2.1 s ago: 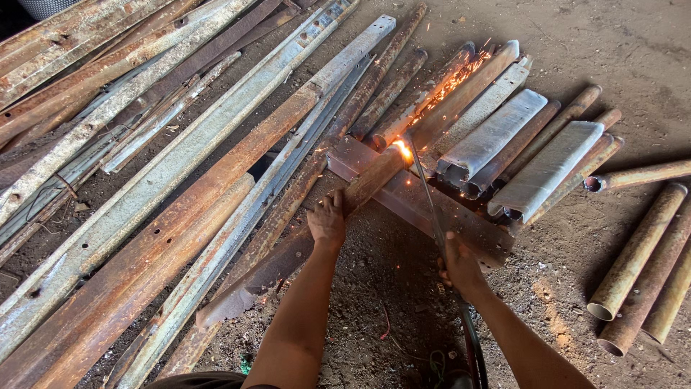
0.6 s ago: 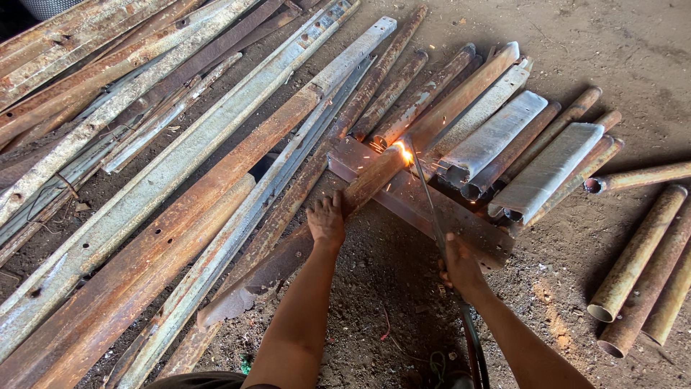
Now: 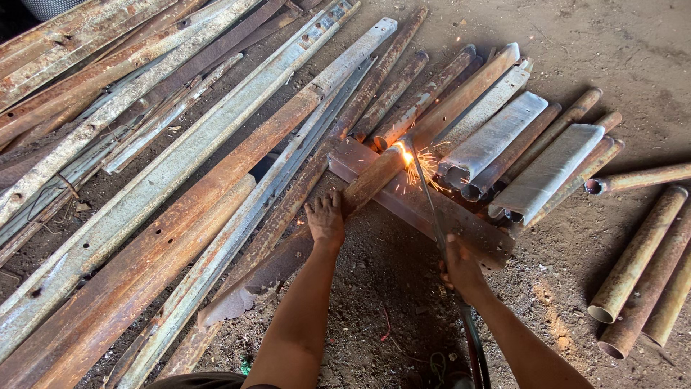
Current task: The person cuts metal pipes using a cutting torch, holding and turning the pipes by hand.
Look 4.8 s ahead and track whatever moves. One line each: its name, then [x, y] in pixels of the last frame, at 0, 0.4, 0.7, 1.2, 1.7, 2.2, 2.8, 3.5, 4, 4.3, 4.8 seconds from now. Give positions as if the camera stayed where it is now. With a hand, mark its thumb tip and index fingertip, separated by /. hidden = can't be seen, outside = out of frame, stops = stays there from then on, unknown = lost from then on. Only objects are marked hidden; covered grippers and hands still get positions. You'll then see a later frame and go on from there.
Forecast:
left hand: [336, 217]/[335, 187] [334, 222]/[334, 190] [334, 220]/[334, 187] [332, 222]/[333, 189] [333, 226]/[332, 190] [334, 227]/[329, 189] [331, 230]/[329, 190] [326, 234]/[318, 196] [327, 241]/[322, 201] [326, 242]/[322, 202] [324, 243]/[323, 207]

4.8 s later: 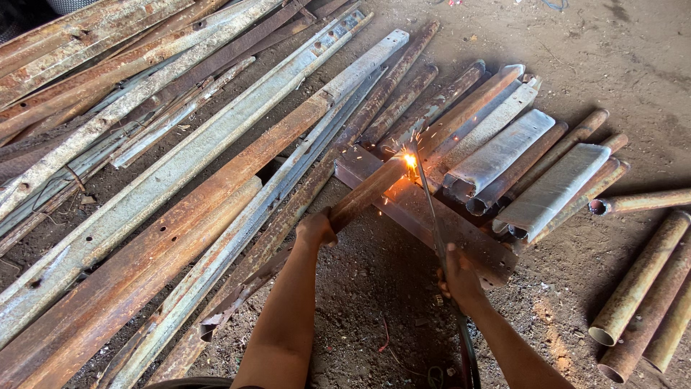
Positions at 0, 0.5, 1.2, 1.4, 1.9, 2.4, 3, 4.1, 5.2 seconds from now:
left hand: [331, 246]/[332, 210] [332, 245]/[334, 209] [329, 245]/[330, 210] [329, 245]/[329, 209] [328, 245]/[329, 210] [329, 243]/[327, 210] [328, 236]/[332, 207] [334, 244]/[330, 237] [336, 243]/[338, 224]

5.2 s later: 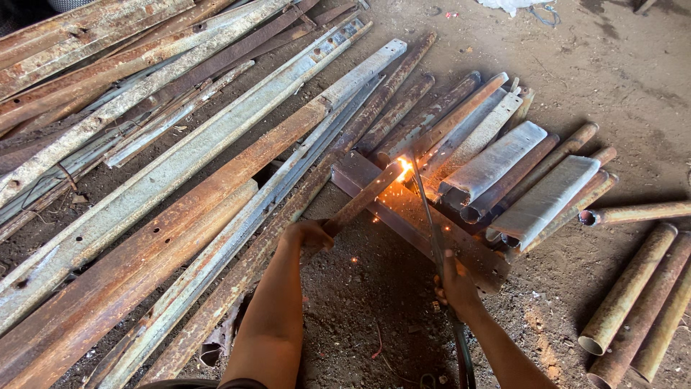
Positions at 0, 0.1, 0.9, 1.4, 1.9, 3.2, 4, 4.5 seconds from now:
gas cutting torch: [433, 232] [433, 233] [434, 232] [435, 230] [432, 229] [500, 213] [447, 201] [407, 209]
rusty flattened metal channel: [384, 179] [385, 180] [385, 179] [384, 178] [383, 178] [466, 129] [480, 156] [480, 156]
left hand: [328, 248]/[331, 230] [329, 249]/[332, 222] [333, 254]/[333, 226] [333, 253]/[332, 245] [333, 254]/[331, 250] [437, 138]/[415, 125] [365, 210]/[357, 184] [320, 205]/[316, 183]
right hand: [450, 253]/[436, 263] [450, 253]/[435, 263] [452, 254]/[438, 275] [451, 255]/[439, 283] [449, 249]/[436, 280] [511, 242]/[503, 249] [459, 225]/[437, 236] [417, 237]/[407, 249]

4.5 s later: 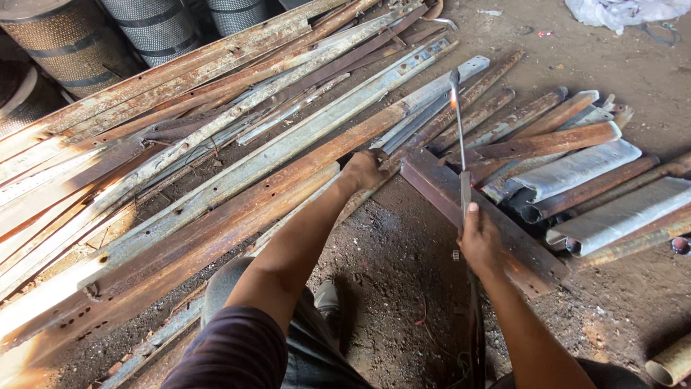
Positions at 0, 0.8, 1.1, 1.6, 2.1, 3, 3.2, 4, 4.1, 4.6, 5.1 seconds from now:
gas cutting torch: [465, 182] [477, 206] [472, 205] [479, 204] [493, 180] [515, 192] [520, 200] [552, 207] [555, 205] [542, 204] [542, 204]
long rusty greenish pipe: [378, 179] [399, 178] [393, 178] [381, 179] [411, 149] [463, 181] [474, 184] [494, 187] [496, 184] [496, 179] [496, 177]
left hand: [387, 174]/[386, 156] [388, 211]/[387, 200] [379, 220]/[373, 189] [375, 207]/[366, 196] [384, 205]/[383, 196] [417, 253]/[400, 229] [404, 272]/[387, 237] [418, 263]/[414, 231] [422, 263]/[419, 232] [442, 251]/[430, 225] [439, 242]/[431, 224]
right hand: [472, 206]/[462, 220] [480, 239]/[473, 251] [475, 235]/[470, 247] [485, 231]/[479, 239] [495, 205]/[486, 218] [518, 216]/[513, 229] [523, 222]/[516, 236] [562, 232]/[536, 251] [567, 232]/[538, 255] [547, 226]/[530, 240] [548, 227]/[530, 243]

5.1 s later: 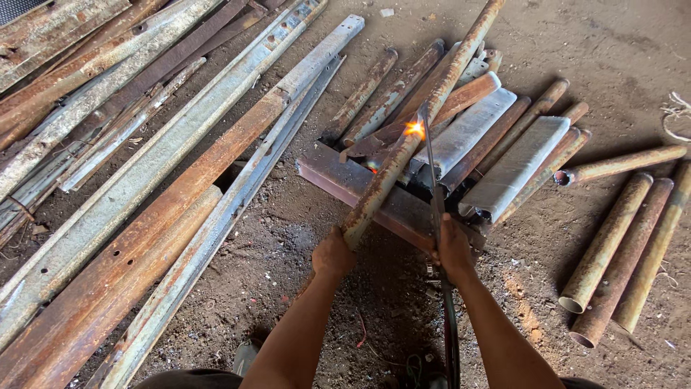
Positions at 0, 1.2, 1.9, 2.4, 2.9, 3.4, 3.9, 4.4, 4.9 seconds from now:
left hand: [350, 253]/[337, 235] [355, 254]/[345, 214] stops
right hand: [446, 216]/[434, 233] [444, 216]/[430, 234] [437, 215]/[420, 227] stops

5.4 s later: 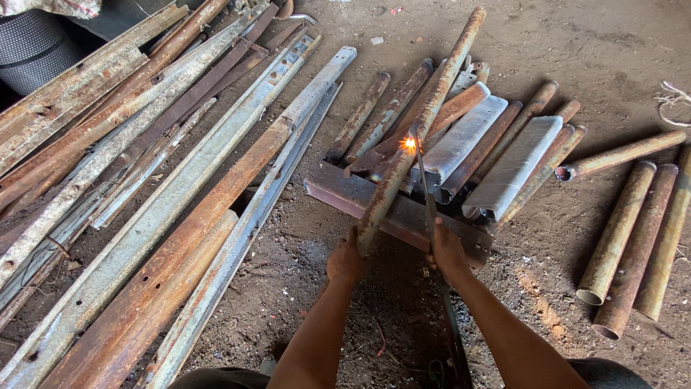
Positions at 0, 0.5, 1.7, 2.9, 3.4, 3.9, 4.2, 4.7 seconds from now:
left hand: [365, 262]/[353, 227] [366, 264]/[352, 227] [371, 268]/[342, 238] [356, 261]/[348, 244] [357, 262]/[346, 241] stops

